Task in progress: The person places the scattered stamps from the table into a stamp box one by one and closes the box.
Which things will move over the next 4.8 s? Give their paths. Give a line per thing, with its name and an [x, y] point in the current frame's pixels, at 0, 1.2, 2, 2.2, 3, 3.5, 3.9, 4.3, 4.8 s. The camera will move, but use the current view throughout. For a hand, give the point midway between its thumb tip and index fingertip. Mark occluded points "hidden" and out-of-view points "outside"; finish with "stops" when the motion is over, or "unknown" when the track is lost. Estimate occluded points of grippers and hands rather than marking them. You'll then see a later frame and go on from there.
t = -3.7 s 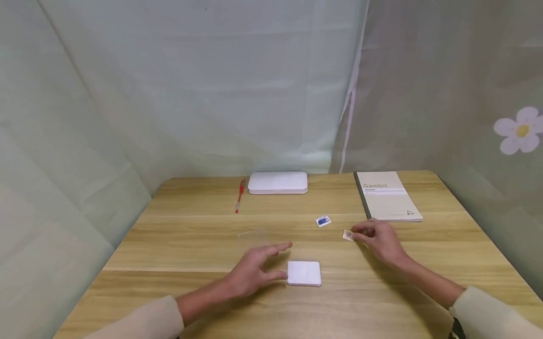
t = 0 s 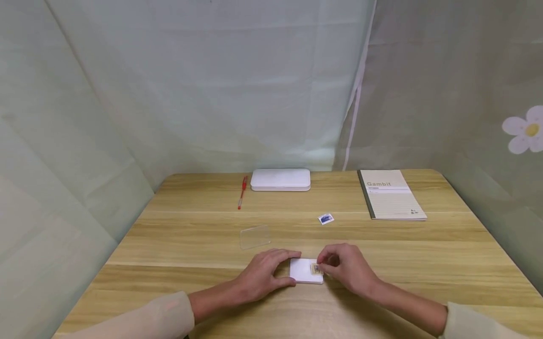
blue and white postage stamp: [326, 218] [326, 218] [326, 218] [326, 218] [326, 218] [325, 218] [324, 218] [318, 220] [308, 232]
right hand: [309, 268] [307, 272] [307, 270] [308, 266] [324, 216] [321, 216] [320, 218] [314, 221] [302, 230]

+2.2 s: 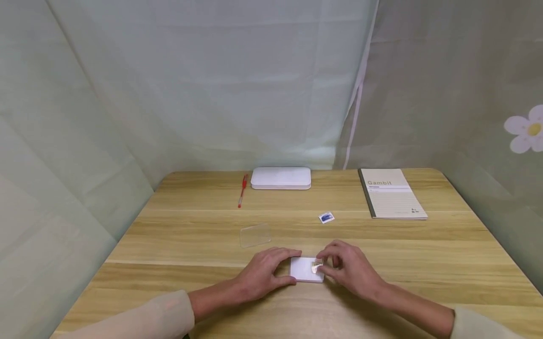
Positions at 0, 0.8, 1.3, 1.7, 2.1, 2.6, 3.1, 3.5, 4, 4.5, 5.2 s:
blue and white postage stamp: [327, 218] [327, 218] [325, 217] [325, 217] [319, 219] [309, 231] [304, 250] [301, 264] stops
left hand: [290, 268] [291, 268] [291, 268] [291, 268] [291, 268] [286, 267] [280, 266] stops
right hand: [308, 266] [325, 215] [321, 214] [321, 217] [315, 220] [303, 229] [299, 250] [294, 263] stops

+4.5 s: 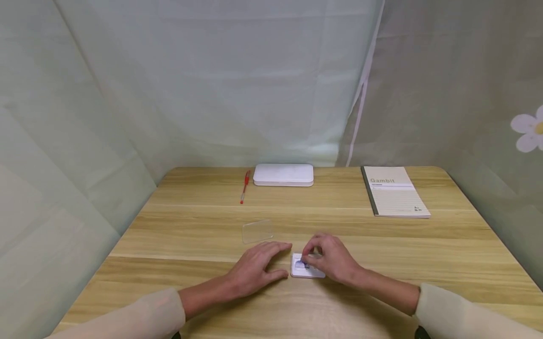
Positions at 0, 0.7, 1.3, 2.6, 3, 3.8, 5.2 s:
clear plastic box lid: [258, 231] [258, 231] [258, 231] [261, 231] [260, 231] [268, 228] [307, 256]
right hand: [293, 260] [293, 259] [288, 240] [260, 230] [258, 230] [267, 227] [308, 258]

